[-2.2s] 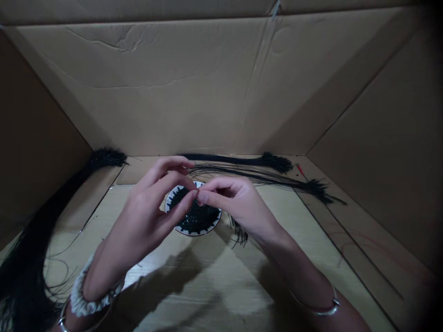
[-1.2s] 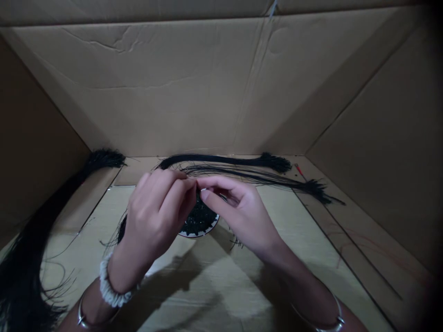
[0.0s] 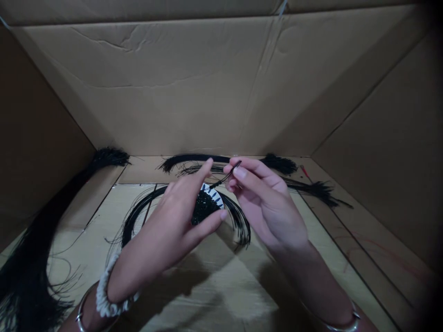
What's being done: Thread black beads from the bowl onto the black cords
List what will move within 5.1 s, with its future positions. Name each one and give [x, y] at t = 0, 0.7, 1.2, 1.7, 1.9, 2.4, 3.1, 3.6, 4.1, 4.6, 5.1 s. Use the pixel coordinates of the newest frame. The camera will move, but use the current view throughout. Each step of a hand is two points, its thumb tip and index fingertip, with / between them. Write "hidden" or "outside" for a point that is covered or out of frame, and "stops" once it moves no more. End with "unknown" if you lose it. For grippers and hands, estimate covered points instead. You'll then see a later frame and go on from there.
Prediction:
black cord with beads: [223, 180] [215, 181] [225, 176] [225, 174] [225, 176] [224, 179] [218, 188] [219, 187] [215, 190] [215, 193] [214, 193]
left hand: [226, 212]/[220, 165] [207, 194]/[210, 198] [206, 192]/[209, 193] [203, 191]/[208, 188] [201, 192]/[206, 189] [198, 196]/[195, 205] [211, 209]/[206, 208] [207, 200]/[204, 204] [208, 201]/[204, 208] [208, 204]/[205, 212] [207, 204]/[203, 212]
right hand: [231, 168]/[228, 162] [210, 183]/[209, 181] [227, 171]/[228, 169] [227, 170]/[233, 176] [226, 171]/[233, 177] [226, 176]/[231, 179] [216, 189]/[220, 196] [219, 186]/[222, 191] [216, 188]/[222, 193] [217, 189]/[217, 186] [215, 189]/[216, 187]

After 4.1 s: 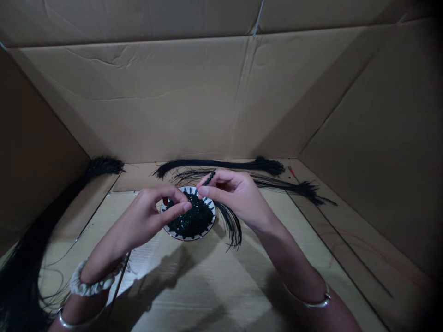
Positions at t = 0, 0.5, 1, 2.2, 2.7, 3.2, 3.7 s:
black cord with beads: [197, 192] [197, 194] [196, 195] [199, 185] [198, 191] [204, 176] [230, 161]
left hand: [191, 202]/[189, 210] [191, 205]/[189, 213] [190, 205]/[187, 213] [187, 204]/[185, 209] [188, 201]/[188, 208] [183, 188]/[181, 192] [175, 180]/[170, 183]
right hand: [196, 190]/[203, 195] [196, 191]/[198, 189] [195, 191]/[197, 189] [214, 179]/[214, 188] [192, 199]/[189, 186] [218, 167]/[218, 167] [295, 143]/[294, 144]

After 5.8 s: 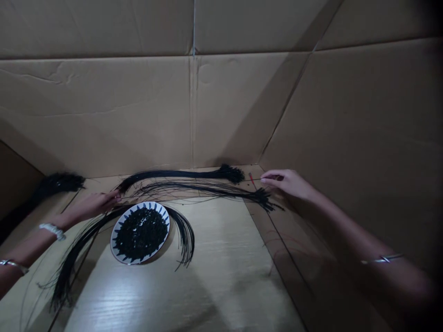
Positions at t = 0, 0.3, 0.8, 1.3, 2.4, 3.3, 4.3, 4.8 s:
black cord with beads: [194, 185] [198, 178] [201, 130] [200, 120] [190, 184] hidden hidden hidden
left hand: [121, 199]/[114, 203] [117, 201]/[113, 206] [128, 183]/[129, 155] [139, 131]/[145, 136] [155, 184]/[155, 181] [190, 210]/[196, 201] [228, 207]/[232, 197] [204, 198]/[205, 188]
right hand: [258, 180]/[260, 182] [270, 161]/[271, 164] [240, 80]/[240, 83] [264, 114]/[263, 116] [224, 188]/[225, 185] [245, 197]/[241, 185] [234, 193]/[234, 187] [234, 195]/[235, 190]

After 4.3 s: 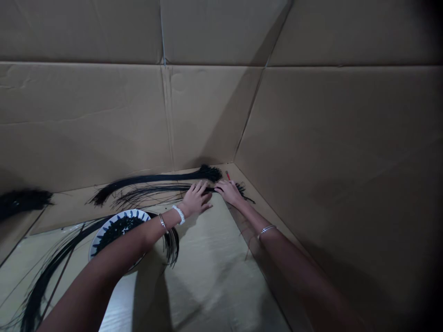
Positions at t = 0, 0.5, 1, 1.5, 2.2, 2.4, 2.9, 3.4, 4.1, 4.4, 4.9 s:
thin black cord: hidden hidden hidden hidden hidden hidden hidden hidden hidden [160, 215] [118, 220]
left hand: [209, 204]/[212, 194] [186, 199]/[187, 189] [134, 193]/[134, 186] [98, 200]/[107, 199] [66, 233]/[76, 213] [58, 243]/[70, 222] [96, 247]/[112, 232] [99, 260]/[113, 255] [68, 250]/[76, 247] [69, 250]/[77, 247] [72, 245]/[79, 245]
right hand: [214, 191]/[214, 185] [214, 192]/[214, 187] [215, 191]/[215, 189] [184, 196]/[182, 197] [162, 210]/[165, 207] [159, 208]/[162, 206] [128, 210]/[130, 205] [116, 220]/[115, 220] [158, 216]/[163, 213] [164, 213]/[162, 217] [143, 211]/[141, 213]

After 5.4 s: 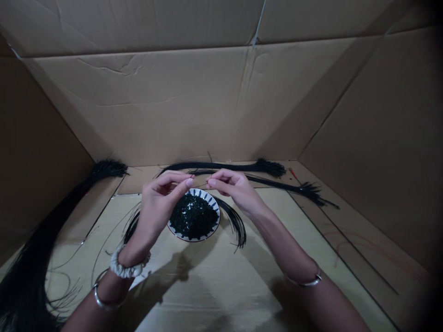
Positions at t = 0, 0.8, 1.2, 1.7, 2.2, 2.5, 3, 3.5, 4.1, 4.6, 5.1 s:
thin black cord: [199, 185] [199, 186] [207, 187] [206, 185] [206, 184] [206, 184] [205, 184] [203, 181] [206, 182] [205, 188] [206, 191]
left hand: [195, 181]/[193, 181] [200, 182]/[199, 181] [208, 191]/[207, 193] [206, 188]/[205, 188] [207, 188]/[206, 188] [207, 189]/[206, 189] [201, 190]/[202, 186] [194, 192]/[200, 184] [199, 194]/[205, 186] [206, 190]/[205, 194] [206, 191]/[205, 195]
right hand: [207, 181]/[208, 183] [199, 191]/[195, 191] [206, 187]/[208, 185] [205, 185]/[208, 186] [209, 182]/[211, 181] [208, 183]/[211, 183] [212, 178]/[214, 178] [206, 181]/[205, 179] [209, 179]/[209, 181] [207, 186]/[207, 189] [207, 190]/[209, 197]

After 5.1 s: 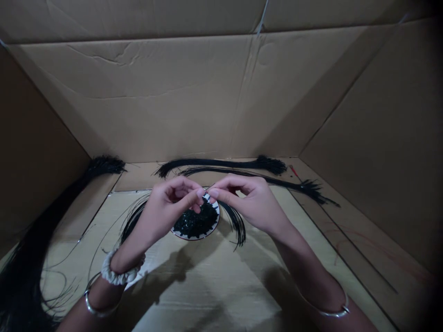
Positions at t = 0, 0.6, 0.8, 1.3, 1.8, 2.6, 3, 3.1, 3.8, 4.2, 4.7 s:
thin black cord: [206, 190] [205, 190] [205, 192] [191, 187] [194, 193] stops
small black bead: hidden hidden hidden hidden hidden [206, 179] [198, 187] hidden hidden hidden hidden
left hand: [206, 190]/[205, 194] [205, 194]/[204, 196] [206, 196]/[205, 197] [190, 189]/[188, 193] [194, 193]/[191, 200] [198, 191]/[194, 199] stops

